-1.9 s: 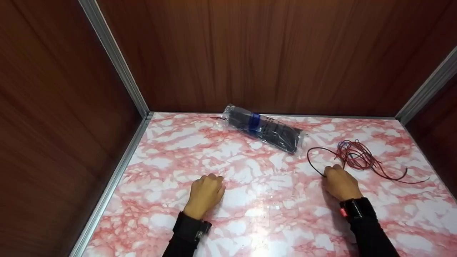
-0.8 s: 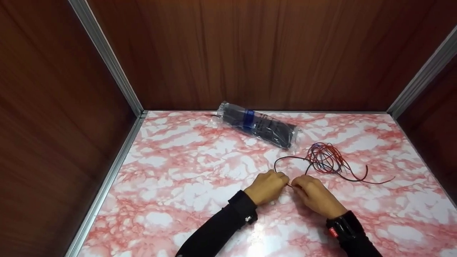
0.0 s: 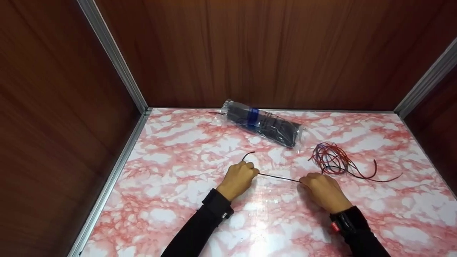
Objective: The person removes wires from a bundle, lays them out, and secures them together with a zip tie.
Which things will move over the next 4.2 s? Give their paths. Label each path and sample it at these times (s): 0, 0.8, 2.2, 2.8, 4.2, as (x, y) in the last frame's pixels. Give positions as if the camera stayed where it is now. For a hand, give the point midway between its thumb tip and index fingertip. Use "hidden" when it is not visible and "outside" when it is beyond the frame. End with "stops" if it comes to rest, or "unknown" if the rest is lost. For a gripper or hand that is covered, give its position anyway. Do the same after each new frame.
thick black wire: (291, 180) (292, 171) (276, 163) (264, 175) (263, 180)
left hand: (258, 171) (243, 166) (205, 160) (190, 168) (182, 170)
right hand: (308, 182) (320, 172) (342, 165) (341, 180) (354, 184)

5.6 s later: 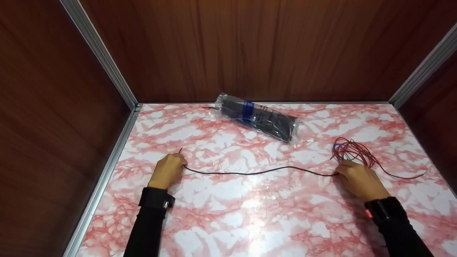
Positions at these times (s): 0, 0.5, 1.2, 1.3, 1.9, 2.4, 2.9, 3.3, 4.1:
thick black wire: (261, 172) (272, 175) stops
blue wire: (338, 146) (339, 146) (345, 130) (348, 130) (349, 128) (330, 137) (314, 146) (314, 148) (302, 142)
thin dark brown wire: hidden hidden hidden hidden (393, 148) (368, 134) (367, 137) (367, 136) (367, 146)
red wire: (381, 168) (403, 177) (404, 180) (406, 183) (404, 184) (375, 165) (372, 165) (378, 163) (376, 165)
red wire: (355, 151) (347, 150) (349, 143) (349, 144) (350, 144) (360, 150) (356, 151) (359, 152) (359, 154)
left hand: (189, 164) (192, 165) (199, 162) (202, 163) (210, 161) (263, 149) (314, 154) (312, 148) (288, 147)
right hand: (340, 171) (358, 148) (359, 138) (362, 138) (358, 140) (327, 142) (320, 145) (322, 143) (325, 137)

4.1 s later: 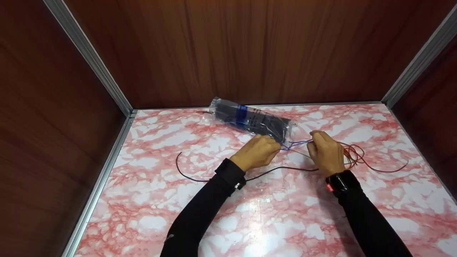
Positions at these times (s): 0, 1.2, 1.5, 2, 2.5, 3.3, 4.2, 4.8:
blue wire: (294, 144) (270, 148) (268, 150) (257, 153) (250, 160) (258, 169) (250, 174) (251, 190)
thin dark brown wire: (358, 146) (293, 135) (305, 131) (307, 136) stops
red wire: (350, 154) (339, 153) stops
left hand: (280, 149) (246, 148) (238, 148) (209, 152) (207, 155) (205, 169) (204, 172) (211, 173)
right hand: (317, 138) (305, 146) (309, 149) (314, 156) (310, 168) (319, 166) (312, 167) (308, 169)

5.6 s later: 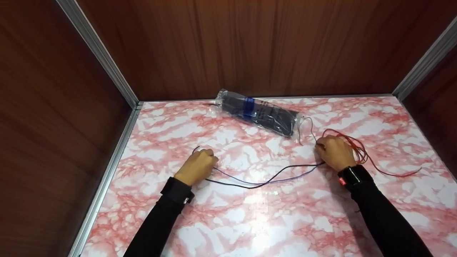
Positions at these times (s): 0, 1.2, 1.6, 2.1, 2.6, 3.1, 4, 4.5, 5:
thin dark brown wire: (312, 129) (290, 147) (287, 139) (289, 135) (277, 138) (266, 153) (262, 183) (258, 187) (253, 182)
red wire: (371, 161) (359, 163) (331, 129) (339, 131) (341, 131) (353, 142) stops
red wire: (356, 148) (341, 146) (321, 142) (332, 142) stops
left hand: (218, 160) (277, 142) (253, 136) (239, 133) (212, 136) (199, 148) (198, 170) (198, 166) (199, 164)
right hand: (319, 144) (305, 146) (332, 141) (354, 140) (353, 139) (349, 152) (330, 169) (324, 166) (334, 153)

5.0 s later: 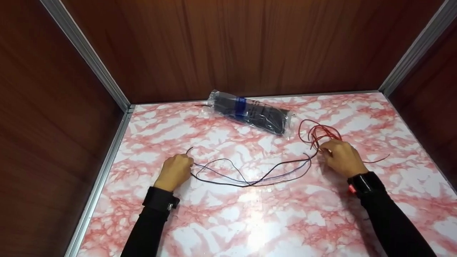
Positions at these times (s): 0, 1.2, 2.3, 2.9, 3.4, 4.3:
red wire: (338, 133) (311, 129) (305, 133) (299, 125) (277, 133) (259, 179)
red wire: (323, 136) (309, 141) (306, 144) (316, 144) stops
left hand: (193, 165) (241, 138) (283, 130) (256, 120) (221, 129) (197, 179)
right hand: (324, 149) (317, 135) (320, 136) (338, 126) (337, 132) (329, 173)

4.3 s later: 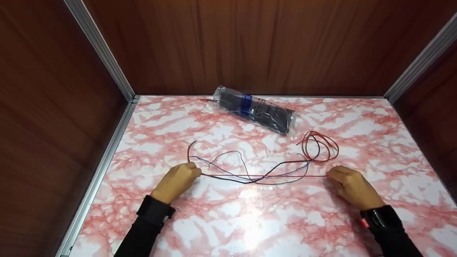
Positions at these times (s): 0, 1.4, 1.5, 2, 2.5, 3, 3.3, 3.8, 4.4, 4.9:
red wire: (263, 176) (262, 169) (271, 170) stops
red wire: (320, 146) (320, 146) (320, 146) (319, 144) (328, 137) (330, 131) (317, 133) (308, 135) stops
left hand: (200, 173) (205, 165) (206, 165) (206, 165) (209, 165) (212, 158) (221, 153) (269, 141) (305, 143) (300, 138)
right hand: (331, 175) (321, 170) (321, 167) (323, 159) (331, 153) (338, 142) (331, 141) (309, 147) (311, 145) (321, 141)

